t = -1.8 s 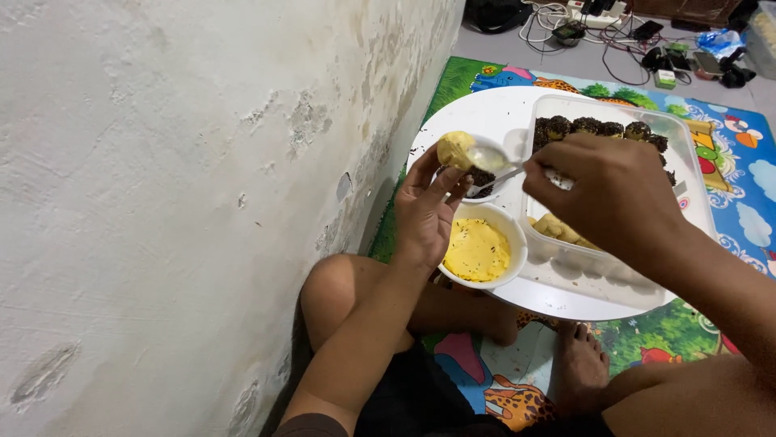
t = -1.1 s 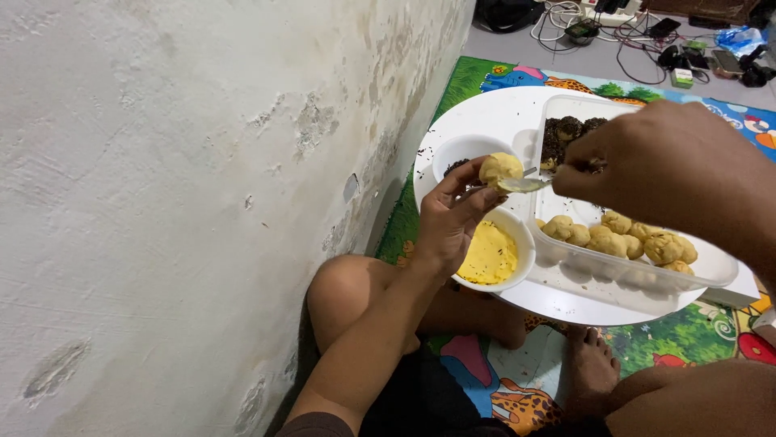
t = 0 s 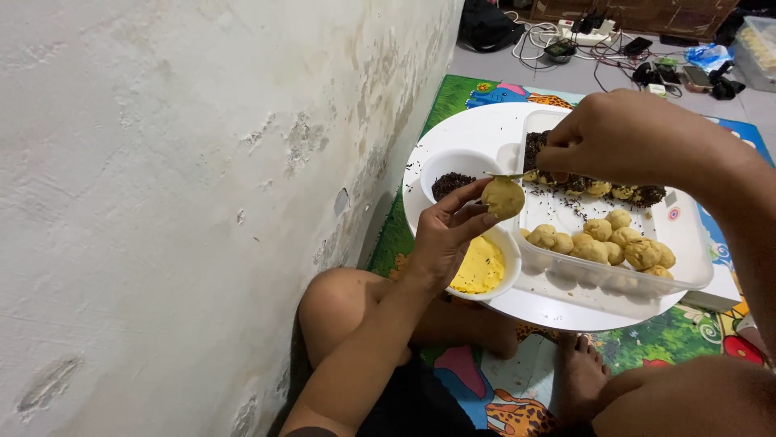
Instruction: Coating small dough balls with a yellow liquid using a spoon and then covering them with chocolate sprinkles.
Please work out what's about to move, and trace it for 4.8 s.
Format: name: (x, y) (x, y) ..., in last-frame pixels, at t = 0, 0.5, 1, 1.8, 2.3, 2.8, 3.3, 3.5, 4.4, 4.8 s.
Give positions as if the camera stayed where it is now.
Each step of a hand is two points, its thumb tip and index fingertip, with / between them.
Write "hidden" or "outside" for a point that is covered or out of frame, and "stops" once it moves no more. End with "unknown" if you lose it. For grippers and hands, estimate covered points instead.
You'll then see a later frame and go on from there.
yellow dough ball: (502, 198) (498, 194) (484, 186) (483, 184) (464, 175) (455, 170) (473, 180) (474, 182) (467, 171) (482, 182)
metal spoon with yellow smears: (517, 176) (536, 160) (513, 205) (504, 158) (494, 158) (466, 183) (493, 155) (506, 146) (504, 177) (504, 177)
left hand: (492, 224)/(490, 183) (486, 223)/(485, 180) (470, 208)/(472, 179) (470, 206)/(468, 179) (467, 204)/(449, 171) (464, 202)/(437, 168) (477, 209)/(457, 171) (475, 212)/(459, 172) (448, 194)/(456, 170) (459, 200)/(469, 176)
right hand: (548, 163)/(562, 158) (575, 149)/(592, 147) (541, 196)/(559, 200) (536, 160)/(545, 162) (520, 161)/(540, 174) (494, 195)/(516, 199) (519, 160)/(536, 157) (533, 149)/(545, 147) (546, 179)/(550, 171) (539, 182)/(541, 173)

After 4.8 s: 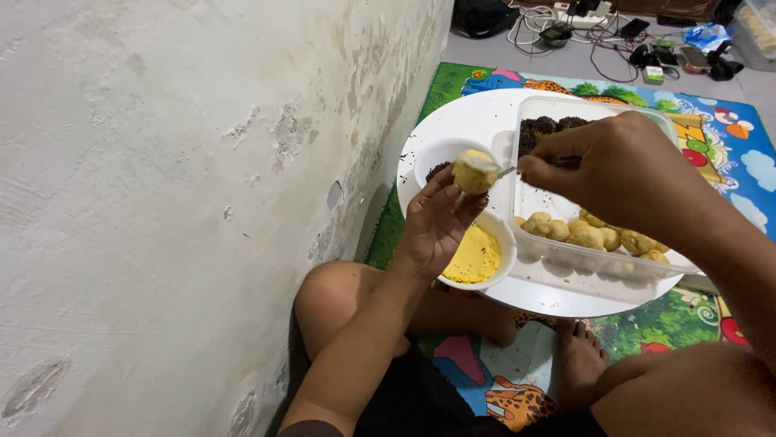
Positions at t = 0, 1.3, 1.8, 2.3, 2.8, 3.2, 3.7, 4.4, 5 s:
yellow dough ball: (474, 172) (473, 169) (470, 168) (464, 164) (471, 169) (460, 165) stops
metal spoon with yellow smears: (495, 166) (494, 168) (489, 152) (511, 131) (499, 133) (478, 154) (497, 143) (492, 152) (488, 152)
left hand: (451, 191)/(461, 166) (457, 189)/(454, 162) (446, 185)/(462, 165) (440, 184)/(453, 164) (445, 188)/(462, 167) (437, 181)/(448, 164) stops
right hand: (530, 171)/(533, 161) (515, 178)/(536, 177) (521, 157)/(519, 152) (548, 133)/(548, 126) (527, 134)/(533, 124) (505, 155)/(501, 165) (524, 149)/(526, 148) (519, 159)/(516, 165) (515, 159)/(508, 179)

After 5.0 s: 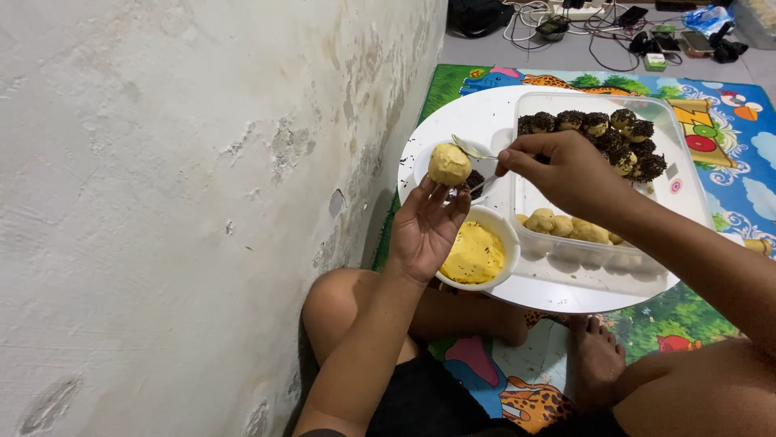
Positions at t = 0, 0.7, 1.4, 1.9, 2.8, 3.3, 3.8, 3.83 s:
yellow dough ball: (450, 165) (470, 175) (483, 185) (476, 181) (470, 176) (465, 173) stops
metal spoon with yellow smears: (478, 153) (506, 147) (511, 156) (517, 160) (495, 146) (495, 152) (494, 169) (495, 166)
left hand: (424, 184)/(443, 175) (442, 191)/(463, 180) (453, 199)/(475, 184) (447, 195)/(465, 185) (454, 196)/(453, 170) (448, 195)/(448, 169) stops
right hand: (504, 158)/(500, 178) (537, 139)/(531, 129) (544, 139)/(546, 138) (553, 148)/(561, 141) (527, 134)/(547, 138) (534, 135)/(556, 147) (518, 157)/(545, 159) (520, 156)/(549, 156)

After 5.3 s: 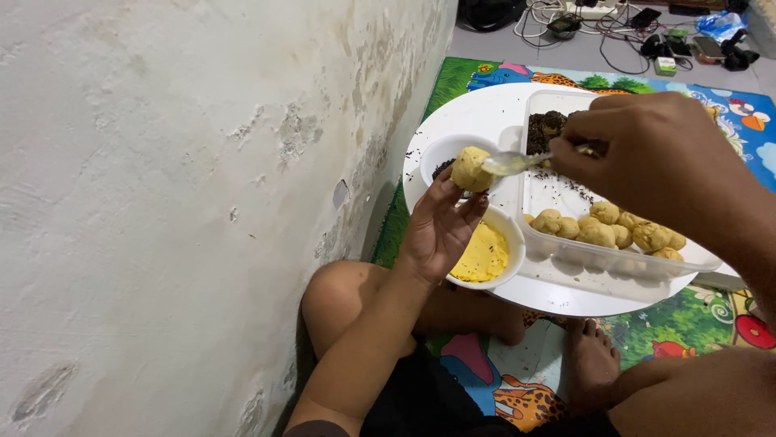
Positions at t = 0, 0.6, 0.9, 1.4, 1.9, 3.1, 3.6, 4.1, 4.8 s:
yellow dough ball: (473, 169) (479, 173) (481, 175) (470, 166) (462, 157) (456, 155) (445, 150) stops
metal spoon with yellow smears: (519, 161) (530, 159) (514, 148) (514, 140) (523, 145) (525, 142) (496, 171) (490, 161) (491, 156)
left hand: (449, 187)/(461, 164) (449, 189)/(470, 171) (449, 191)/(469, 176) (439, 188)/(460, 172) (431, 181)/(445, 163) (428, 177)/(448, 164) (427, 177)/(434, 153) (436, 177)/(436, 152) (429, 176)/(432, 153)
right hand: (570, 151)/(575, 148) (572, 150)/(574, 157) (557, 143)/(554, 150) (548, 143)/(547, 168) (564, 146)/(547, 168) (563, 142)/(567, 153) (531, 171)/(543, 186) (524, 165)/(537, 178) (527, 155)/(543, 169)

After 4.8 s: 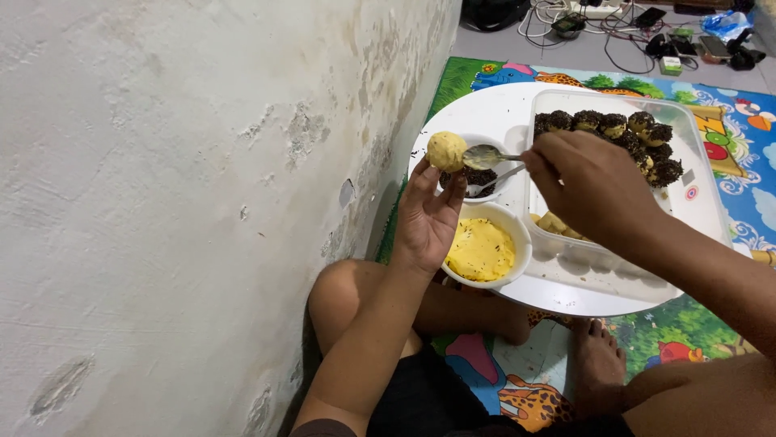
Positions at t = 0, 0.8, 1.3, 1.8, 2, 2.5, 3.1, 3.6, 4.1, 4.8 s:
metal spoon with yellow smears: (495, 157) (477, 161) (499, 153) (489, 157) (506, 146) (505, 178) (474, 224) (468, 233) (468, 245) (493, 225)
right hand: (531, 156)/(547, 170) (510, 162)/(520, 175) (536, 153)/(546, 171) (519, 161)/(528, 177) (539, 144)/(542, 164) (537, 173)/(543, 198) (511, 246)/(499, 222) (503, 249)/(489, 230) (498, 242)/(486, 233) (514, 214)/(520, 232)

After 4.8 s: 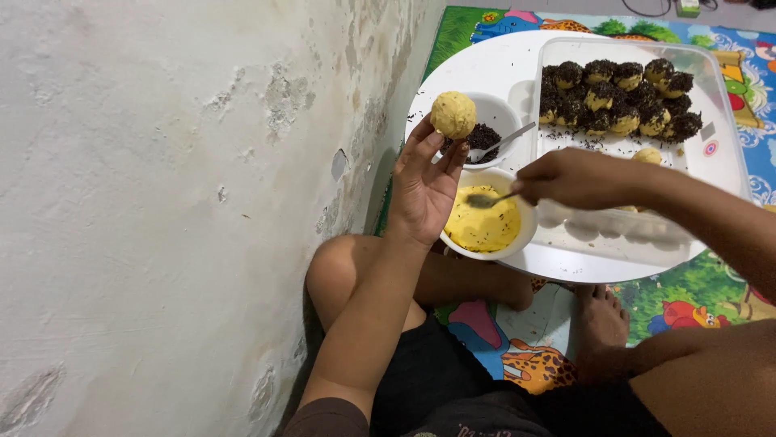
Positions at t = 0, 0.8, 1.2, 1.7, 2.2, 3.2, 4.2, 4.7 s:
yellow dough ball: (452, 115) (457, 125) (460, 128) (465, 130) (476, 134) (471, 131) (477, 130) (460, 123)
metal spoon with yellow smears: (495, 199) (496, 119) (508, 112) (526, 106) (539, 112) (521, 123) (519, 109) (520, 116)
left hand: (437, 142)/(438, 115) (454, 155)/(434, 124) (454, 152)/(439, 123) (449, 155)/(446, 121) (456, 158)/(459, 123) (444, 154)/(459, 125) (458, 157)/(458, 122) (446, 152)/(444, 117)
right hand: (518, 186)/(524, 205) (531, 105)/(567, 109) (545, 97)/(579, 109) (571, 90)/(589, 101) (591, 90)/(597, 94) (562, 109)/(569, 127) (560, 102)/(568, 139) (563, 109)/(573, 129)

